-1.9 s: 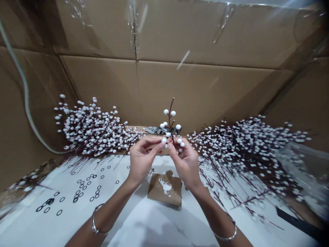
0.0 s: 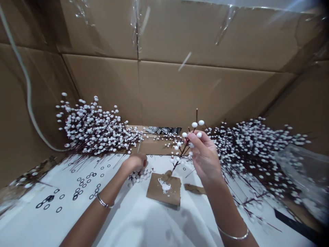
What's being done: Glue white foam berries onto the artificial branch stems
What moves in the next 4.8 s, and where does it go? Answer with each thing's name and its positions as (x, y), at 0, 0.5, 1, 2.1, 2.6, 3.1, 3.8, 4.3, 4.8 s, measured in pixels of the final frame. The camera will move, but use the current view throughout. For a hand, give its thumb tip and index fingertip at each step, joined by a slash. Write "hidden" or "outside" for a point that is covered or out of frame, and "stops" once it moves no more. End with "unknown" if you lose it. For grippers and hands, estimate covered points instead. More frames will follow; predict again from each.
brown branch stem with white berries: (185, 147) (173, 156) (169, 163) (172, 167) (171, 165) (168, 160) (172, 157) (179, 166) (168, 175)
white foam berry: hidden (154, 140) (158, 138) (163, 142) (163, 143) (166, 138) hidden hidden hidden
left hand: (141, 169)/(144, 168) (157, 141)/(155, 138) (158, 139)/(159, 133) (165, 145)/(161, 140) (164, 145)/(160, 142) (166, 149)/(163, 131) (169, 162)/(171, 162) (150, 163)/(146, 164) (161, 148)/(160, 143)
right hand: (189, 135)/(192, 134) (175, 140)/(177, 140) (167, 146)/(171, 149) (168, 148)/(172, 152) (167, 147)/(170, 149) (169, 144)/(170, 142) (184, 138)/(180, 140) (191, 137)/(187, 139) (173, 143)/(170, 147)

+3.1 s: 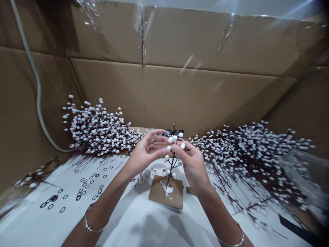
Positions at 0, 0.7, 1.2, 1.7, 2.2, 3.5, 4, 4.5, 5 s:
brown branch stem with white berries: (172, 162) (177, 160) (183, 168) (172, 177) (176, 184) (177, 185) (175, 184) stops
left hand: (170, 151)/(167, 133) (173, 164)/(175, 164) (152, 165)/(148, 166) (165, 150)/(163, 145) (162, 142)/(163, 139) (167, 147)/(165, 144) (168, 147)/(165, 145) (168, 148)/(166, 146) (167, 147)/(164, 140)
right hand: (173, 147)/(174, 145) (188, 141)/(184, 143) (195, 140)/(191, 142) (177, 146)/(174, 149) (176, 148)/(174, 159) (174, 152)/(173, 164) (174, 152)/(172, 162) (175, 152)/(172, 161) (173, 150)/(168, 158)

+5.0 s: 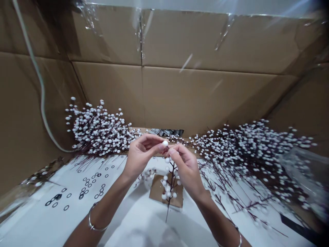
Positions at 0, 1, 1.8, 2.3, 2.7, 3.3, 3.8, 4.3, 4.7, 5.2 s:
brown branch stem with white berries: (172, 180) (89, 119) hidden hidden hidden hidden hidden hidden hidden hidden
brown branch stem with white berries: hidden hidden hidden hidden (221, 126) (170, 117) (158, 113) (155, 113) (148, 101) (154, 102)
small cardboard glue spatula: (169, 177) (169, 177) (169, 177) (169, 177) (169, 177) (169, 177) (170, 177) (168, 168) (176, 130) (178, 120)
left hand: (165, 146)/(162, 139) (94, 116)/(87, 113) (109, 115)/(107, 130) (105, 129)/(99, 114) (121, 134)/(122, 128) (158, 146)/(160, 155) (149, 139)/(151, 145) (148, 138)/(150, 144) (149, 130)/(153, 133) (155, 130)/(159, 133)
right hand: (171, 149)/(166, 156) (195, 134)/(190, 128) (215, 132)/(207, 137) (192, 159)/(193, 158) (211, 128)/(217, 135) (175, 134)/(173, 127) (170, 174)/(174, 175) (172, 162)/(174, 167) (183, 132)/(183, 132) (183, 130)/(186, 129)

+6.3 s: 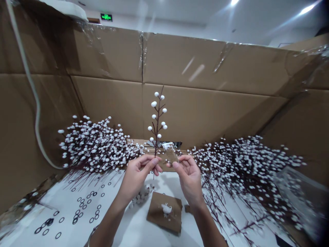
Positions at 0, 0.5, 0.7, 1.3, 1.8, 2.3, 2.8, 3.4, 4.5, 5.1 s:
brown branch stem with white berries: (157, 128) (156, 128) (156, 128) (157, 129) (158, 130) (175, 136) (177, 136) (178, 136) (177, 136) (186, 144)
small cardboard glue spatula: (170, 152) (171, 152) (170, 153) (170, 153) (181, 148) (194, 146) (191, 146) (191, 147) (205, 145) (215, 146)
left hand: (157, 159)/(160, 161) (157, 159)/(160, 161) (157, 159)/(160, 160) (157, 159)/(160, 161) (157, 160)/(160, 162) (165, 166)/(166, 169) (166, 167)/(167, 170) (165, 167)/(167, 170) (163, 165)/(163, 167) (165, 169)/(165, 172)
right hand: (175, 163)/(179, 161) (175, 163)/(180, 160) (175, 163)/(179, 161) (175, 163)/(179, 161) (184, 160)/(189, 159) (195, 158)/(201, 157) (193, 159)/(199, 156) (193, 159)/(200, 157) (205, 157)/(213, 158) (213, 158)/(223, 158)

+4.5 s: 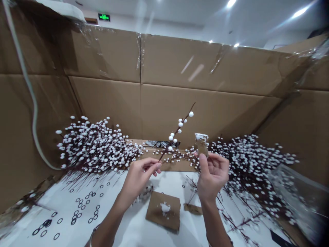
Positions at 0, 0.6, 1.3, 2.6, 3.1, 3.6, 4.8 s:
brown branch stem with white berries: (175, 135) (183, 143) (181, 142) (183, 146) (186, 150) (186, 149) (181, 145)
small cardboard glue spatula: (202, 144) (211, 144) (208, 144) (223, 142) (225, 141) (223, 142) (218, 142)
right hand: (202, 156)/(210, 156) (210, 156)/(219, 156) (209, 155)/(219, 155) (221, 153)/(230, 154) (224, 152)/(230, 153) (222, 152)/(228, 153) (221, 151)/(226, 151)

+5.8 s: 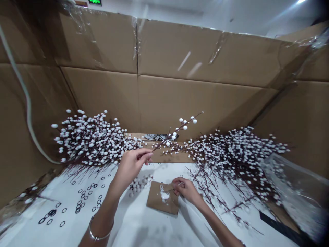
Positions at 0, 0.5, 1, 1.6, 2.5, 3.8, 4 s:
brown branch stem with white berries: (174, 133) (172, 132) (177, 132) (196, 125) (179, 129) (169, 133) (169, 132)
white foam berry: hidden hidden hidden hidden (152, 147) (161, 147) (162, 147)
left hand: (152, 154)/(153, 156) (153, 153)/(155, 155) (163, 156)/(165, 158) (151, 174)/(152, 174) (153, 145)/(154, 143) (160, 147)/(158, 146) (160, 148)/(159, 147)
right hand: (174, 184)/(173, 184) (176, 173)/(175, 177) (164, 150)/(163, 153) (186, 142)/(184, 145) (175, 146)/(173, 150) (166, 152)/(169, 156) (166, 152)/(168, 156)

